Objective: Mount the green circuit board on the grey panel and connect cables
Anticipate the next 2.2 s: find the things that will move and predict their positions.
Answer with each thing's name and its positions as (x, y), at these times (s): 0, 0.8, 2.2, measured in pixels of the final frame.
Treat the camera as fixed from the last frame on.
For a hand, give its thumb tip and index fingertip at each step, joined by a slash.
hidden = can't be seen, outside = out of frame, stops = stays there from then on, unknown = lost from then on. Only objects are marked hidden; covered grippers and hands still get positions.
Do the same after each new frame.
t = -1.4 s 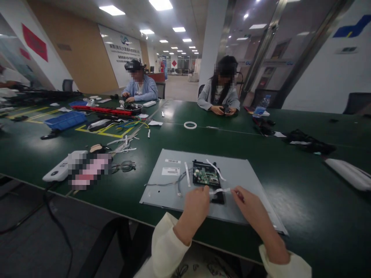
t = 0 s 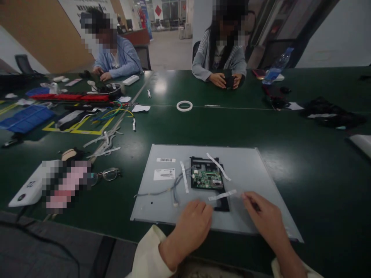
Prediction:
left hand: (208, 216)/(209, 219) (207, 222)/(208, 222) (215, 254)/(203, 245)
right hand: (243, 199)/(243, 202) (243, 218)/(240, 202) (211, 236)/(197, 218)

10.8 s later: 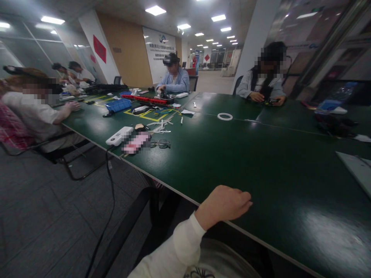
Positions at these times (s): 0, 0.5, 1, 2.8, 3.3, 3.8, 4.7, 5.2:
grey panel: (359, 171) (359, 171) (359, 171) (359, 171) (359, 171) (359, 171) outside outside
green circuit board in black bracket with cables: hidden hidden (333, 164) (233, 165) stops
white tape strip: hidden hidden hidden outside outside outside (338, 182) (266, 164)

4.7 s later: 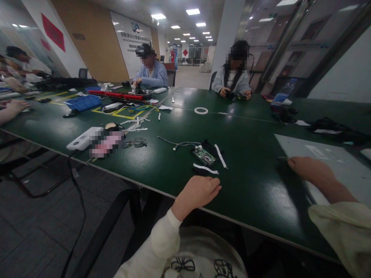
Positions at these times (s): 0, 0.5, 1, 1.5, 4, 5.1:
grey panel: (330, 178) (311, 187) (285, 181) (266, 175) (255, 165) (260, 152)
green circuit board in black bracket with cables: (204, 156) (204, 156) (204, 156) (195, 153) (192, 159) (192, 159)
white tape strip: (284, 158) (234, 151) hidden hidden hidden outside
left hand: (220, 188)/(214, 189) (220, 187)/(214, 190) (213, 175)/(216, 170) (211, 176)/(214, 167) (231, 123)/(225, 121) (224, 125)/(221, 127)
right hand: (288, 165)/(290, 168) (238, 154)/(240, 158) (222, 150)/(222, 152) (213, 145)/(213, 147) unknown

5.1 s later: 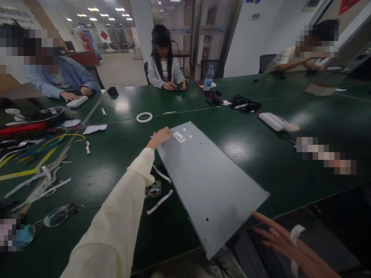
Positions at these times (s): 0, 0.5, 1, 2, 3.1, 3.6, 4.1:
grey panel: (206, 178) (203, 175) (196, 160) (184, 154) stops
green circuit board in black bracket with cables: (153, 189) (153, 189) (153, 189) (153, 189) (146, 202) (149, 204) (155, 201)
white tape strip: (296, 236) (276, 215) (251, 176) (230, 137) (223, 135) stops
left hand: (171, 132)/(169, 133) (170, 133)/(165, 134) (154, 136)/(150, 138) (136, 157)/(135, 157) (139, 236)/(156, 192) (147, 236)/(159, 195) (153, 232)/(165, 195)
right hand: (262, 220)/(246, 209) (257, 210)/(245, 198) (243, 169)/(233, 168) (226, 143)/(220, 145) (221, 142)/(217, 143) stops

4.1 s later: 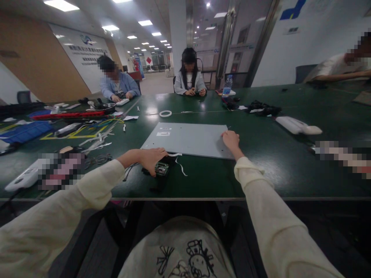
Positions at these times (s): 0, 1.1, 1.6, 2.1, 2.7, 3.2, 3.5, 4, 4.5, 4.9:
grey panel: (188, 139) (188, 139) (188, 139) (189, 140) (185, 145) stops
green circuit board in black bracket with cables: (161, 167) (183, 140) (175, 148) stops
white tape strip: (228, 129) (227, 129) (228, 129) (228, 128) (219, 132) (212, 135) (208, 136) (207, 136) (202, 133) (186, 138)
left hand: (154, 177)/(168, 160) (183, 146)/(189, 134) (156, 127)/(151, 126) (147, 135)/(150, 136) (148, 142)/(144, 139) (150, 142)/(143, 135) (151, 142)/(145, 134) (150, 142)/(145, 135) (151, 142)/(147, 141) (150, 142)/(147, 142)

